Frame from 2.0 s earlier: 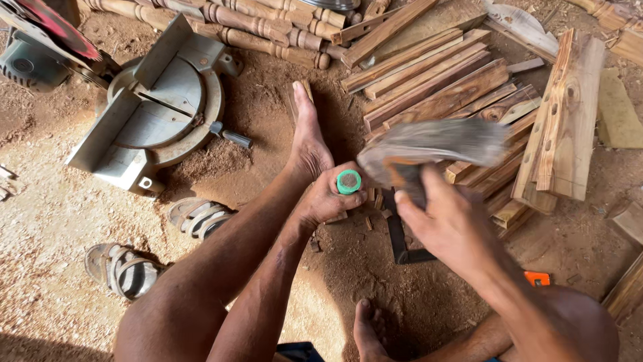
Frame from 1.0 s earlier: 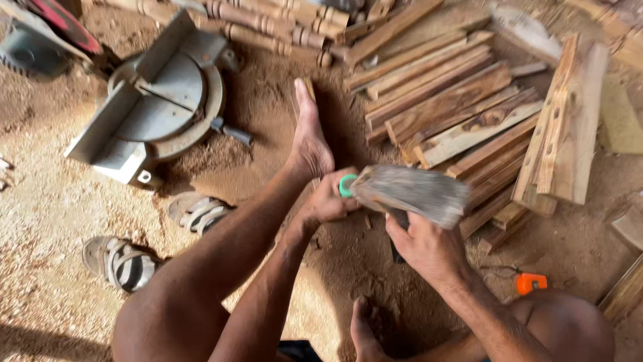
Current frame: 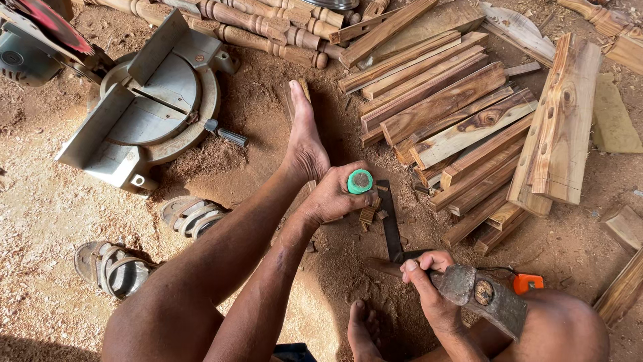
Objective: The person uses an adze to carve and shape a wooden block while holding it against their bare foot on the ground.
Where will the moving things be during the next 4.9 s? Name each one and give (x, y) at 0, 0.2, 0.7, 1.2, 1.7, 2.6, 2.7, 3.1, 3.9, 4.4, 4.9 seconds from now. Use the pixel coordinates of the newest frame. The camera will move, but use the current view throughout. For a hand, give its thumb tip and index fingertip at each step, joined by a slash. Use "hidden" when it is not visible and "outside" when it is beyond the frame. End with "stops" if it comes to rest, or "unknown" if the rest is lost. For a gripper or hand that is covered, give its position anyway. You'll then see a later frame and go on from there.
chisel with green handle: (360, 182) (359, 181) (356, 179) (350, 182) (347, 181) (340, 167) (354, 172) (362, 182) (361, 178) (365, 182) (360, 179)
steel-headed adze: (475, 296) (474, 296) (478, 218) (461, 156) (438, 177) (438, 284) (452, 292) (470, 294) (463, 292) (468, 291) (469, 290)
left hand: (374, 201)/(371, 187) (374, 198)/(369, 187) (371, 199)/(367, 188) (363, 200)/(367, 181) (363, 199)/(366, 179) (365, 177)/(355, 169) (372, 185)/(364, 173) (374, 201)/(376, 182) (377, 195)/(373, 182) (380, 201)/(378, 184) (375, 197)/(376, 178)
right hand: (413, 266)/(422, 265) (410, 265)/(421, 266) (407, 236)/(418, 239) (411, 206)/(425, 207) (398, 208)/(409, 202) (378, 257)/(393, 262) (388, 265)/(404, 272) (407, 264)/(420, 269) (402, 262)/(413, 266) stops

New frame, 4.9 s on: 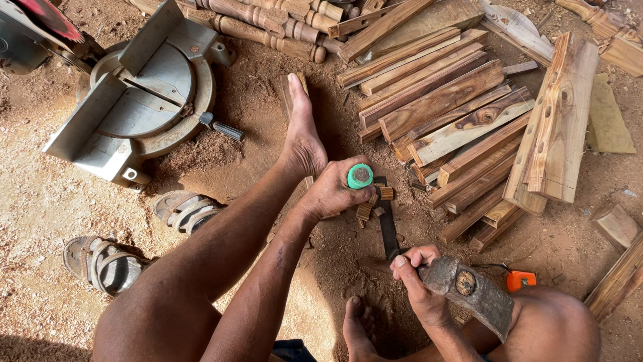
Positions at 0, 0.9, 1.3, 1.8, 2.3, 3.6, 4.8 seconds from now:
chisel with green handle: (360, 177) (361, 176) (358, 176) (351, 180) (348, 180) (338, 169) (338, 188)
steel-headed adze: (466, 290) (456, 286) (460, 214) (453, 160) (442, 169) (407, 179) (377, 192)
left hand: (374, 196)/(376, 176) (374, 195)/(377, 176) (373, 194)/(368, 183) (364, 199)/(366, 184) (361, 199)/(368, 176) (362, 188)/(361, 166) (365, 210)/(370, 185)
right hand: (402, 260)/(414, 263) (395, 260)/(407, 261) (401, 226)/(410, 228) (411, 200)/(424, 200) (404, 203)/(415, 198) (388, 213)/(399, 206) (383, 218)/(391, 213)

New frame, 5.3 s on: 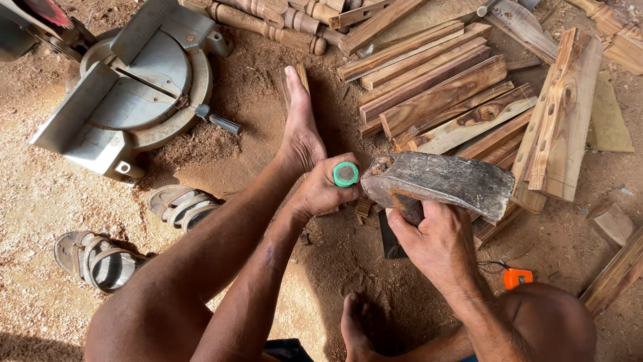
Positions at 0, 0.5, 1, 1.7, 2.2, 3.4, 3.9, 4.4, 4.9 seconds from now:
chisel with green handle: (346, 174) (340, 182) (345, 183) (351, 188) (347, 185) (346, 165) (353, 181) (338, 184) (326, 142)
steel-headed adze: (430, 185) (379, 185) (392, 182) (405, 189) (397, 188) (418, 192) (437, 199) (385, 197) (454, 282)
left hand: (359, 195)/(359, 179) (367, 205)/(374, 180) (365, 203)/(374, 178) (365, 206)/(375, 184) (366, 205)/(372, 184) (366, 183)/(360, 168) (365, 200)/(365, 185) (360, 206)/(357, 190) (337, 171)/(334, 136)
right hand: (391, 212)/(401, 189) (383, 217)/(392, 216) (391, 214)/(398, 206) (393, 215)/(404, 197) (389, 220)/(401, 213) (391, 220)/(401, 203) (395, 223)/(402, 205) (383, 221)/(395, 212) (388, 257)/(400, 260)

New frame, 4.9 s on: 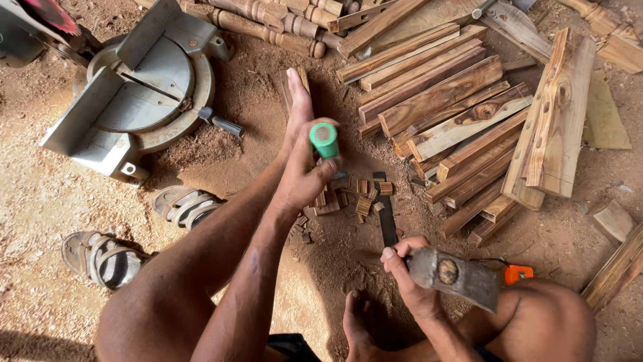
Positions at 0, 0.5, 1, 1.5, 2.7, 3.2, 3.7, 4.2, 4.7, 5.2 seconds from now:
chisel with green handle: (325, 141) (302, 185) (302, 188) (322, 180) (318, 179) (303, 183) (305, 185) (306, 185) (318, 179) (328, 176)
steel-headed adze: (450, 275) (447, 294) (446, 295) (454, 253) (366, 184) (437, 278) (447, 304) (444, 304) (506, 211) (403, 152)
left hand: (335, 168)/(331, 134) (320, 203)/(320, 188) (322, 203)/(322, 191) (336, 201)/(337, 189) (342, 201)/(347, 178) (323, 195)/(321, 184) (324, 201)/(323, 190) (326, 202)/(324, 189) (335, 198)/(333, 186) (339, 196)/(341, 181)
right hand: (387, 252)/(398, 255) (384, 268)/(397, 267) (383, 267)/(395, 267) (380, 240)/(390, 239) (373, 207)/(376, 209) (373, 248)/(387, 254) (382, 264)/(395, 267) (381, 264)/(393, 267) (413, 217)/(420, 213) (387, 195)/(392, 182)

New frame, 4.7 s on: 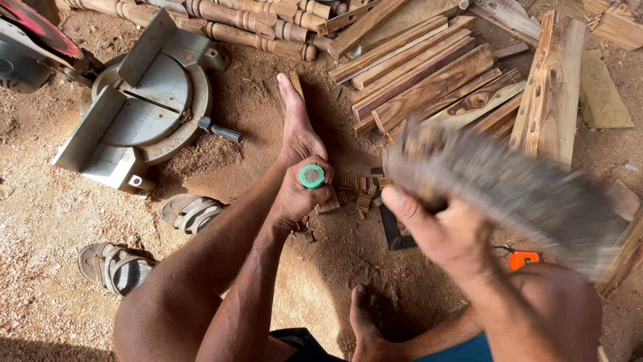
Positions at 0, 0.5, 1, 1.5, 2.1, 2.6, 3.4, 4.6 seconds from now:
chisel with green handle: (311, 176) (322, 173) (321, 175) (312, 180) (299, 182) (300, 182) (311, 177) (313, 181)
steel-headed adze: (482, 191) (387, 143) (388, 148) (385, 198) (441, 282) (441, 285) (464, 215) (344, 176)
left hand: (329, 194)/(327, 182) (334, 191)/(335, 177) (333, 193)/(336, 178) (332, 192)/(332, 179) (321, 197)/(316, 185) (321, 199)/(316, 185) (327, 196)/(327, 182) (338, 197)/(340, 176)
right hand: (395, 203)/(403, 200) (374, 185)/(378, 173) (376, 191)/(379, 181) (363, 213)/(366, 198) (376, 252)/(388, 254) (377, 253)/(389, 256) (377, 223)/(394, 209) (368, 202)/(371, 195)

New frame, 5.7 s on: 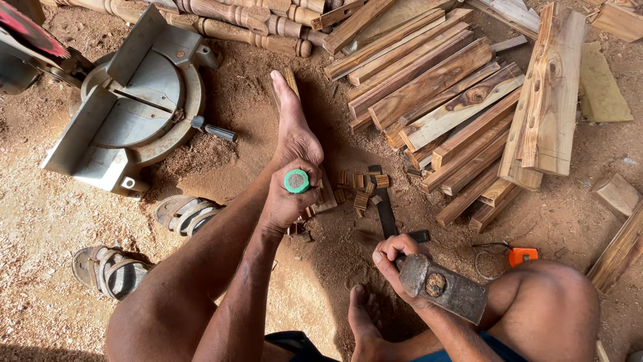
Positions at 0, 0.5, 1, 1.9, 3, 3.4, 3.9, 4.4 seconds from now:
steel-headed adze: (439, 286) (441, 287) (443, 285) (441, 291) (441, 291) (442, 288) (440, 287) (393, 195)
left hand: (318, 196)/(314, 183) (319, 202)/(315, 188) (314, 197)/(312, 186) (314, 193)/(311, 180) (315, 194)/(313, 181) (315, 193)/(313, 180) (318, 197)/(318, 184) (329, 192)/(330, 174)
right hand: (376, 254)/(391, 255) (377, 254)/(391, 257) (379, 253)/(393, 256) (375, 256)/(391, 259) (375, 257)/(391, 260) (377, 255)/(392, 258) (375, 256)/(388, 257) (360, 203)/(365, 189)

